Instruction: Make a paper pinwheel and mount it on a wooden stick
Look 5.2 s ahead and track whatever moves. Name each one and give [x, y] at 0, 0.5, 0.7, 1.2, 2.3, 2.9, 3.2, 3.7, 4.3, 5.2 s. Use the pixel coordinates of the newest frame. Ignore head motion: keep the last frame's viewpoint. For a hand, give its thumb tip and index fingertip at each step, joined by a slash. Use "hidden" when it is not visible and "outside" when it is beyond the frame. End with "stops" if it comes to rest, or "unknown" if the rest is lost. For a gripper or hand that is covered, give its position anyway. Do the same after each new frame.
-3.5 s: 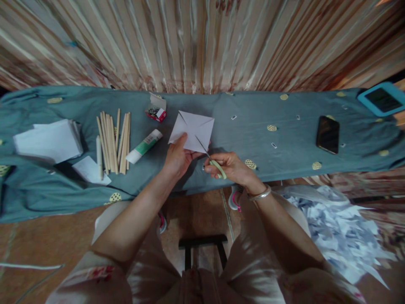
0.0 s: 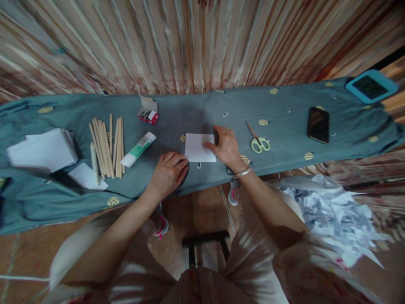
green and white glue stick: [139, 149] [139, 149] [139, 149] hidden [218, 130] [215, 129] [212, 132] [207, 132] [205, 133] [203, 138]
white glue stick cap: [128, 160] [128, 160] hidden hidden [211, 137] [168, 148] stops
left hand: [187, 167]/[190, 165] [168, 162]/[170, 160] [146, 157]/[142, 141] unknown
right hand: [205, 142]/[211, 128] [206, 142]/[213, 128] [207, 141]/[214, 128] [203, 135]/[203, 127] [222, 123]/[219, 131] [204, 135]/[213, 136] [202, 140]/[209, 138] [199, 140]/[206, 137] [197, 141]/[204, 138] [195, 146]/[201, 143]

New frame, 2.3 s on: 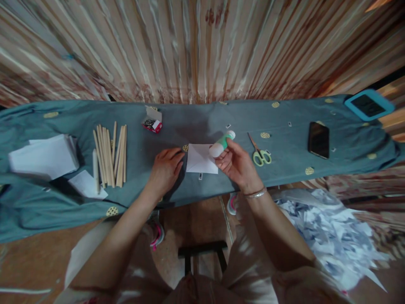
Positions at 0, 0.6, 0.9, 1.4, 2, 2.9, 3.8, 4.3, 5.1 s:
green and white glue stick: [222, 144] [219, 142] [215, 144] [211, 144] [208, 145] [206, 150] [212, 149] [211, 146] [205, 149]
white glue stick cap: [215, 151] [172, 161] stops
left hand: [181, 161]/[185, 155] [210, 184]/[213, 167] stops
right hand: [225, 137]/[222, 144] [207, 148]/[216, 149] [205, 152]/[212, 150] [202, 152]/[209, 149] [200, 152]/[207, 149] [198, 158]/[204, 154] [204, 157]/[210, 152] [203, 154]/[208, 148] [197, 157]/[204, 152]

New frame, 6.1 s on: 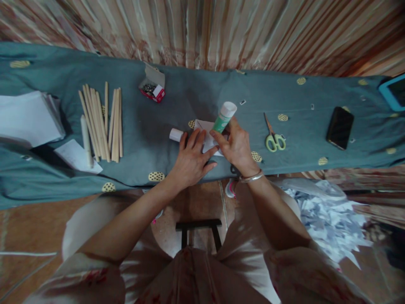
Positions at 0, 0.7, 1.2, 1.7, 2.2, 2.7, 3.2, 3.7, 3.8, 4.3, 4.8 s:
green and white glue stick: [221, 122] [216, 125] [254, 116] [253, 119] [223, 125] [217, 128] [207, 131] [179, 125] [169, 125] [166, 129] [166, 129]
white glue stick cap: [176, 135] [176, 135] [176, 135] [175, 136] [190, 137] [194, 137] [191, 138] [163, 134] [154, 133] [151, 135] [151, 135]
left hand: [216, 164]/[218, 147] [216, 165]/[216, 148] [216, 164]/[217, 146] [171, 144]/[179, 123] [192, 144]/[192, 133] [195, 146]/[194, 133] [193, 144]/[193, 133] [176, 136]/[176, 126] [167, 133]/[166, 124] [210, 160]/[212, 153] [210, 155]/[209, 155]
right hand: [210, 130]/[218, 127] [205, 134]/[213, 129] [239, 121]/[243, 124] [252, 115]/[254, 119] [227, 122]/[224, 124] [220, 127]/[219, 129] [210, 130]/[210, 131] [211, 133]/[210, 129] [222, 134]/[219, 132] [226, 150]/[216, 145] [222, 160]/[218, 145]

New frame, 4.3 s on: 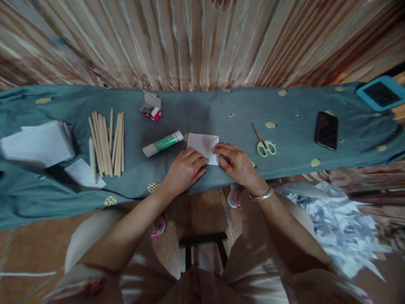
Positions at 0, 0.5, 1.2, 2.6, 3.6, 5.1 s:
white paper square with diagonal cuts: [203, 149] [205, 146] [205, 156] stops
left hand: [205, 169]/[207, 162] [205, 164]/[204, 164] [207, 175]/[208, 170] [206, 173]/[210, 173] [206, 174]/[208, 175] [204, 173]/[204, 172]
right hand: [219, 158]/[210, 154] [217, 168]/[211, 155] [211, 166]/[210, 167] [210, 165]/[207, 164] [212, 170]/[202, 164] [221, 168]/[215, 164]

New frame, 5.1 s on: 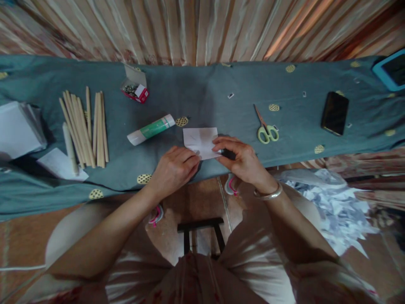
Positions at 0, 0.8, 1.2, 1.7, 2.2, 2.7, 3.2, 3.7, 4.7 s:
left hand: [199, 162]/[199, 161] [203, 170]/[207, 165] [204, 169]/[206, 168] [203, 169]/[206, 167] [203, 169]/[206, 167] [203, 169]/[205, 167] [204, 167]/[206, 165] [193, 156]/[197, 154] [188, 148]/[192, 146]
right hand: [217, 157]/[211, 152] [210, 156]/[208, 158] [211, 155]/[209, 158] [211, 156]/[210, 156] [210, 156]/[204, 155] [211, 160]/[201, 157] [223, 152]/[211, 144] [222, 147]/[213, 139] [217, 150]/[209, 150]

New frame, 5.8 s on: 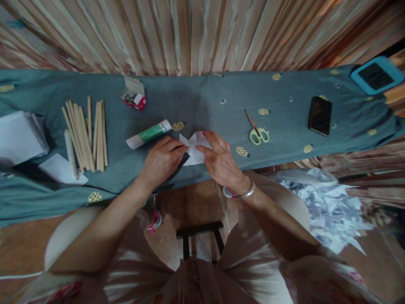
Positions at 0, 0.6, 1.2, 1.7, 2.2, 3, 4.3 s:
white paper square with diagonal cuts: [194, 148] [197, 147] [198, 146] [198, 147] [199, 147] [201, 148] [205, 152]
left hand: [185, 152]/[189, 150] [198, 165]/[199, 160] [198, 163]/[197, 165] [201, 165]/[198, 163] [201, 165]/[202, 163] [202, 163]/[201, 165] [201, 167]/[205, 165]
right hand: [208, 157]/[195, 149] [212, 149]/[200, 142] [212, 162]/[207, 152] [213, 158]/[209, 158] [212, 160]/[203, 154] [214, 163]/[209, 159] [204, 156]/[206, 157]

